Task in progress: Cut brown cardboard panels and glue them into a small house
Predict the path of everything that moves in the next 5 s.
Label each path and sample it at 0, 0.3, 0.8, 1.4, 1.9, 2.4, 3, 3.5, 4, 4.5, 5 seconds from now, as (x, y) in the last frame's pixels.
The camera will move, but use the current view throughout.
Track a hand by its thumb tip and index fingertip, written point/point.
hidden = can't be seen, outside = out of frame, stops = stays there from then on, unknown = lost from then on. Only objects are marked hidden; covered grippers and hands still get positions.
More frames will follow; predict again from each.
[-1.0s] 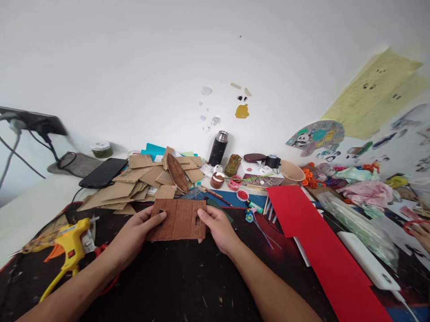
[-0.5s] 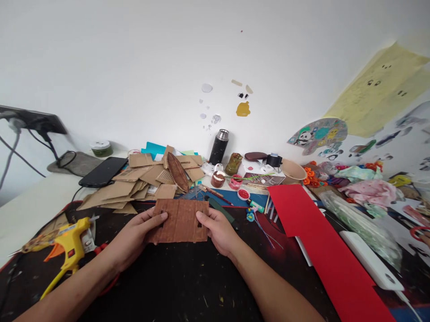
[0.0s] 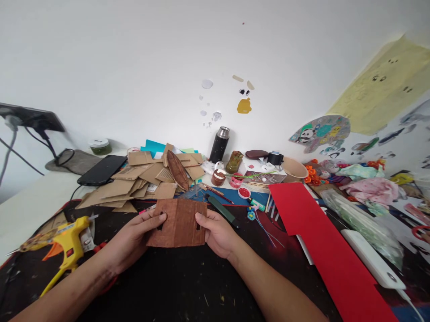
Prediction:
brown cardboard panel with two window cutouts: (177, 222) (177, 225) (176, 233) (178, 222) (177, 224) (178, 227) (180, 218) (178, 228) stops
left hand: (170, 217)/(170, 213) (168, 220)/(171, 213) (166, 226)/(174, 219) (169, 216)/(170, 210) (171, 219)/(170, 213) (172, 219)/(172, 210) (171, 216)/(171, 215) (169, 214)/(171, 215) (170, 221)/(168, 231) (171, 223)/(172, 228) (170, 219)/(169, 225)
right hand: (196, 215)/(189, 215) (195, 219)/(187, 216) (193, 224)/(183, 222) (205, 203)/(192, 209) (202, 206)/(193, 213) (205, 203)/(194, 211) (200, 206)/(199, 215) (191, 221)/(190, 221) (190, 223)/(188, 222) (190, 222)/(187, 221) (194, 217)/(190, 219)

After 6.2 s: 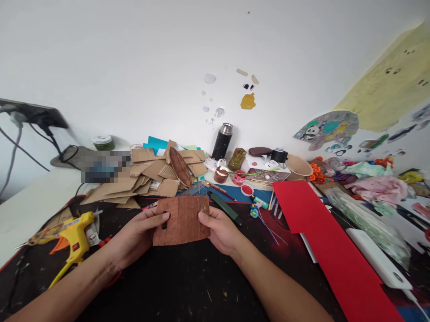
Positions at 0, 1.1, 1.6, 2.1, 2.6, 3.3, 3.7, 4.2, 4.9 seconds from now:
right hand: (198, 216)/(192, 215) (199, 213)/(191, 215) (199, 213)/(191, 214) (197, 217)/(189, 218) (194, 220)/(187, 220) (201, 209)/(190, 216) (203, 206)/(195, 211) (201, 206)/(193, 211) (205, 202)/(196, 212)

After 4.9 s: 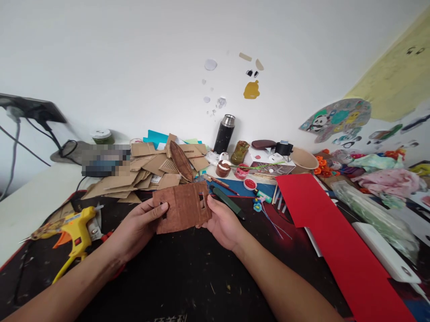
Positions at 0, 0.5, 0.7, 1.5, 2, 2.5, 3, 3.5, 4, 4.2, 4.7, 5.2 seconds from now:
brown cardboard panel with two window cutouts: (182, 207) (178, 203) (168, 197) (193, 201) (184, 204) (184, 207) (184, 210) (183, 208) (182, 213) (181, 218) (183, 213) (182, 212)
left hand: (170, 207)/(171, 203) (168, 202)/(167, 198) (161, 195)/(159, 189) (158, 197)/(165, 199) (184, 214)/(182, 213) (184, 213)/(182, 213) (185, 215)/(182, 213) (181, 216)/(182, 210) (184, 220)/(182, 215) (186, 223)/(182, 218) (187, 220)/(183, 215) (188, 215)/(186, 210)
right hand: (208, 197)/(198, 207) (206, 196)/(199, 210) (211, 194)/(204, 197) (202, 202)/(198, 209) (195, 209)/(191, 212) (193, 210)/(191, 215) (191, 212)/(189, 215) (190, 215)/(187, 212) (185, 221)/(185, 216) (184, 223)/(184, 217) (190, 215)/(187, 212) (188, 214)/(185, 210)

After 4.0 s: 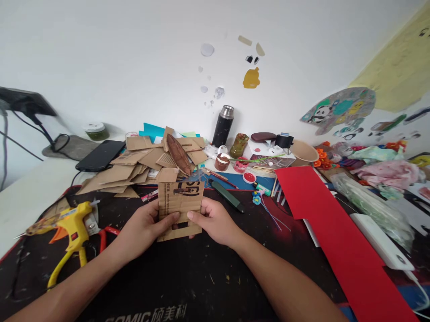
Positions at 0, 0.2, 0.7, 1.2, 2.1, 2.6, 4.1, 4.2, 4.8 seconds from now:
brown cardboard panel with two window cutouts: (180, 207) (179, 212) (181, 207) (180, 206) (189, 190) (189, 196) (188, 200) stops
left hand: (182, 214)/(180, 209) (184, 217)/(180, 213) (185, 214)/(182, 209) (186, 210)/(184, 204) (192, 191)/(194, 187) (193, 196)/(194, 193) (191, 192)/(189, 194) (191, 193)/(191, 193) (190, 190)/(190, 189)
right hand: (183, 215)/(183, 210) (182, 217)/(182, 211) (188, 209)/(185, 206) (186, 208)/(183, 204) (192, 189)/(189, 185) (192, 193)/(189, 188) (196, 193)/(194, 192) (196, 193)/(194, 193) (194, 193)/(191, 191)

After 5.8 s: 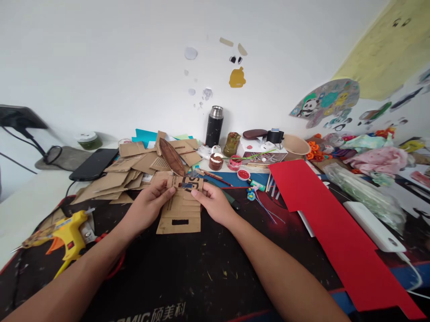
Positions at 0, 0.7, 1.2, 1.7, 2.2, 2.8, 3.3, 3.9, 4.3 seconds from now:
left hand: (181, 187)/(183, 187) (181, 185)/(184, 184) (188, 194)/(189, 192) (184, 190)/(182, 188) (187, 194)/(186, 191) (188, 194)/(184, 191) (187, 194)/(188, 192) (186, 192)/(185, 190) (189, 196)/(187, 193)
right hand: (190, 191)/(189, 192) (190, 187)/(189, 190) (188, 191)/(186, 190) (187, 190)/(184, 188) (188, 193)/(186, 187) (186, 191)/(185, 183) (191, 191)/(191, 191) (188, 191)/(188, 189) (186, 196)/(185, 193)

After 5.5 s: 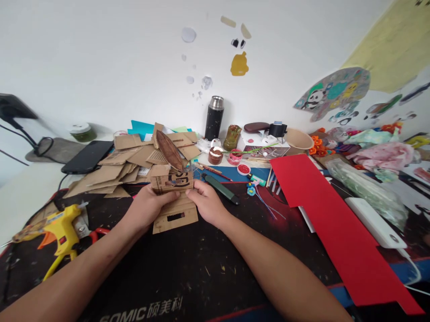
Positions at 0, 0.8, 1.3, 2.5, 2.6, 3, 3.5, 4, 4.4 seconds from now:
brown cardboard panel with two window cutouts: (174, 199) (180, 192) (181, 191) (183, 192) (183, 192) (182, 191) (181, 188) stops

